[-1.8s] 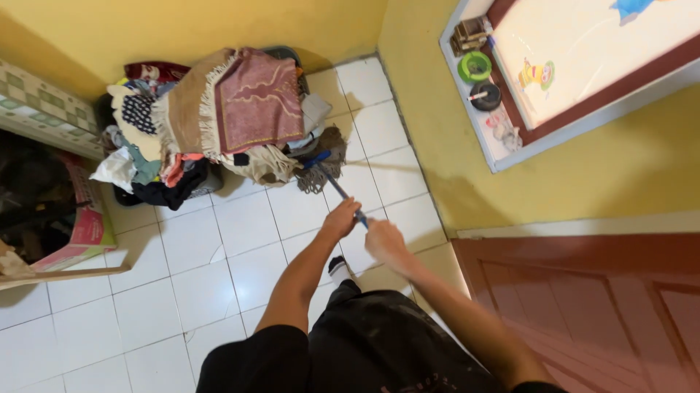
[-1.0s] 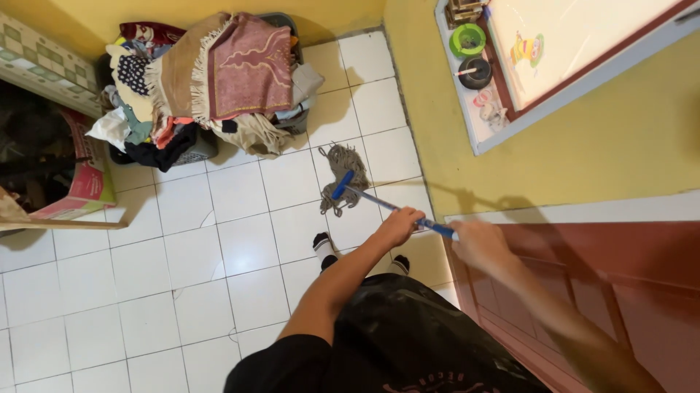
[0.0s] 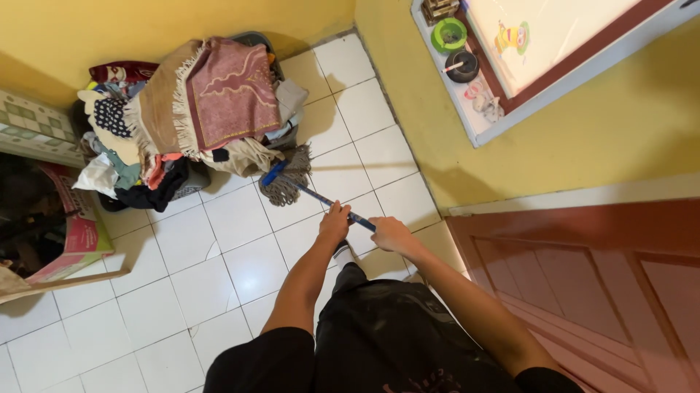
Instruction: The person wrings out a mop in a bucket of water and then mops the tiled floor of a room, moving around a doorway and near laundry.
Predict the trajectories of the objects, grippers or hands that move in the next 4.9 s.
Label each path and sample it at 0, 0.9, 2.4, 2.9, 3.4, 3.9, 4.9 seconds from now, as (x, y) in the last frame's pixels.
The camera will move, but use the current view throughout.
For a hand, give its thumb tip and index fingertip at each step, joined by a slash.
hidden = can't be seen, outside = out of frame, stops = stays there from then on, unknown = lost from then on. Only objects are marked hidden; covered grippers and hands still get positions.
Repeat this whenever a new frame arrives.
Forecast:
string mop with blue handle: (313, 193) (412, 256) (383, 194) (449, 261) (430, 217) (403, 156) (475, 290)
left hand: (352, 220)/(349, 209) (445, 288)/(445, 278) (400, 236)/(406, 223) (472, 308)/(471, 289) (451, 266)/(452, 248) (415, 194)/(420, 178) (497, 330)/(493, 309)
right hand: (373, 237)/(369, 221) (482, 324)/(476, 306) (425, 255)/(427, 258) (500, 323)/(504, 330) (473, 283)/(479, 289) (439, 205)/(440, 212) (534, 354)/(539, 366)

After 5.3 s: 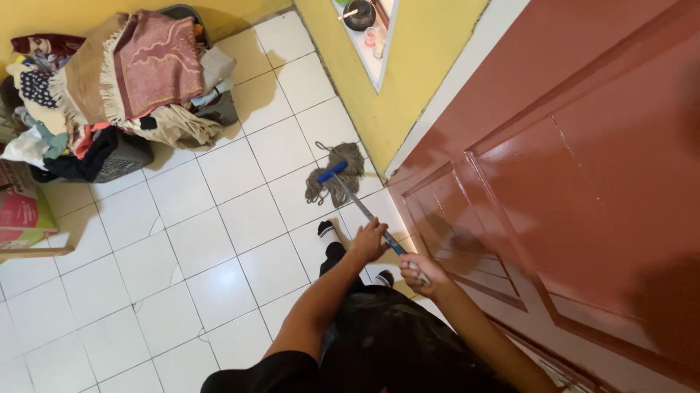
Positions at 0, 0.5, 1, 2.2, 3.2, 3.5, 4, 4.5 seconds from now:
string mop with blue handle: (360, 204) (322, 145) (354, 164) (351, 142) (367, 194) (379, 238) (347, 197) (265, 60)
left hand: (389, 246)/(386, 225) (346, 182)/(342, 160) (377, 211)/(379, 194) (374, 184)/(376, 167) (392, 233)/(398, 219) (414, 264)/(412, 256) (392, 230)/(390, 220) (303, 106)/(302, 101)
right hand: (404, 255)/(408, 264) (355, 185)/(359, 191) (394, 227)/(396, 231) (388, 190)/(392, 197) (408, 244)/(410, 251) (455, 306)/(458, 310) (465, 329)/(446, 313) (323, 149)/(315, 136)

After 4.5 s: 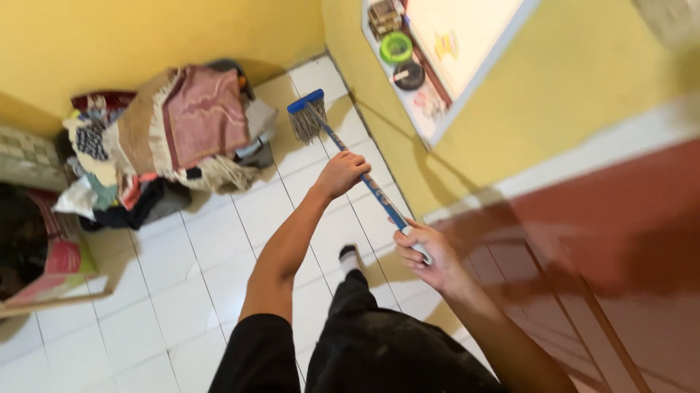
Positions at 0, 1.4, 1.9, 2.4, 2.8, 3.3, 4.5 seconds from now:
string mop with blue handle: (338, 142) (395, 229) (490, 341) (464, 337) (348, 241) (338, 270) (388, 358)
left hand: (364, 177)/(365, 172) (417, 259)/(420, 245) (483, 328)/(473, 314) (460, 321)/(451, 303) (374, 268)/(378, 260) (369, 311)/(369, 299) outside/(428, 382)
right hand: (406, 239)/(397, 224) (447, 276)/(434, 265) (547, 390)/(525, 368) outside (412, 316)/(398, 314) (385, 342)/(392, 346) outside

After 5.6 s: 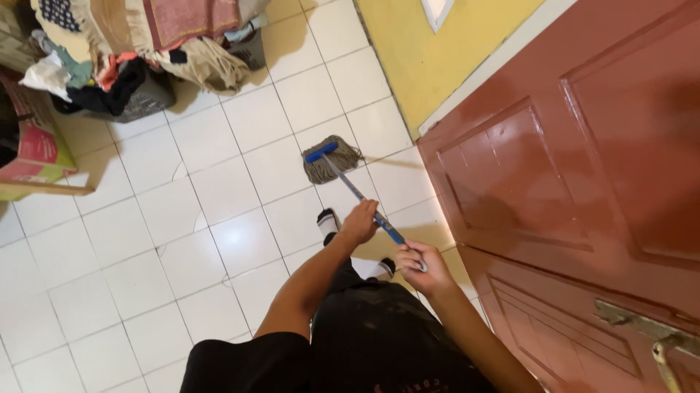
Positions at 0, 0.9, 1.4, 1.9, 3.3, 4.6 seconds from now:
string mop with blue handle: (351, 187) (347, 176) (365, 199) (346, 174) (344, 172) (341, 166)
left hand: (377, 222)/(376, 203) (376, 210)/(371, 190) (401, 244)/(394, 221) (374, 214)/(369, 194) (377, 222)/(375, 200) (376, 218)/(374, 201)
right hand: (408, 238)/(407, 245) (400, 225)/(403, 230) (431, 266)/(436, 274) (393, 235)/(397, 243) (397, 243)/(400, 246) (398, 237)/(403, 244)

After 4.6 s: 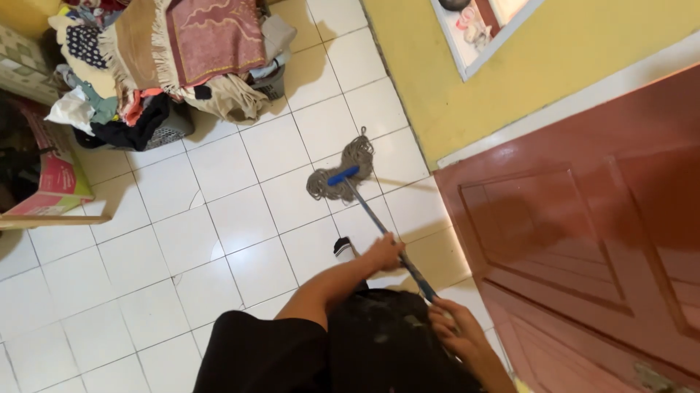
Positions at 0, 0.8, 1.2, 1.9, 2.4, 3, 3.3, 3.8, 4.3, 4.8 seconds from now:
string mop with blue handle: (373, 216) (372, 165) (395, 152) (465, 265) (447, 225) (426, 148) (442, 166) (426, 146) (420, 133) (428, 144)
left hand: (405, 265)/(402, 247) (385, 200)/(387, 187) (406, 189)/(410, 171) (497, 324)/(493, 303) (460, 271)/(463, 253) (441, 191)/(441, 168) (471, 203)/(459, 199) (455, 187)/(443, 179) (450, 174)/(439, 159) (443, 198)/(443, 174)
right hand: (437, 298)/(442, 306) (412, 224)/(420, 232) (441, 203)/(445, 211) (539, 359)/(545, 367) (490, 301)/(497, 308) (464, 194)/(466, 194) (477, 218)/(479, 223) (462, 199)/(461, 203) (458, 183)/(459, 187) (472, 213)/(467, 208)

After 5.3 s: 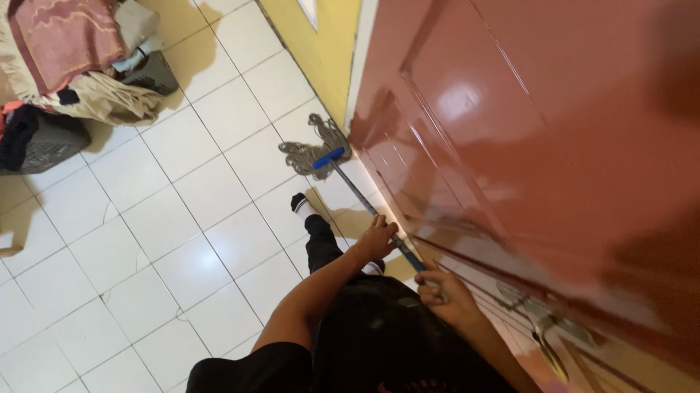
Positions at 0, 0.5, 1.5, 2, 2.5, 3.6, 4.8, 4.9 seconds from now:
string mop with blue handle: (362, 199) (385, 233) (336, 174) (388, 257) (395, 273) (342, 252) (262, 247) (253, 241)
left hand: (396, 245)/(397, 229) (415, 269)/(421, 257) (362, 217)/(364, 200) (415, 303)/(419, 284) (426, 327)/(426, 311) (376, 299)/(378, 279) (299, 281)/(300, 263) (289, 278)/(291, 258)
right hand: (424, 274)/(422, 264) (460, 315)/(457, 294) (382, 248)/(383, 229) (457, 348)/(446, 325) (461, 373)/(456, 350) (401, 345)/(396, 321) (304, 326)/(307, 304) (297, 328)/(300, 302)

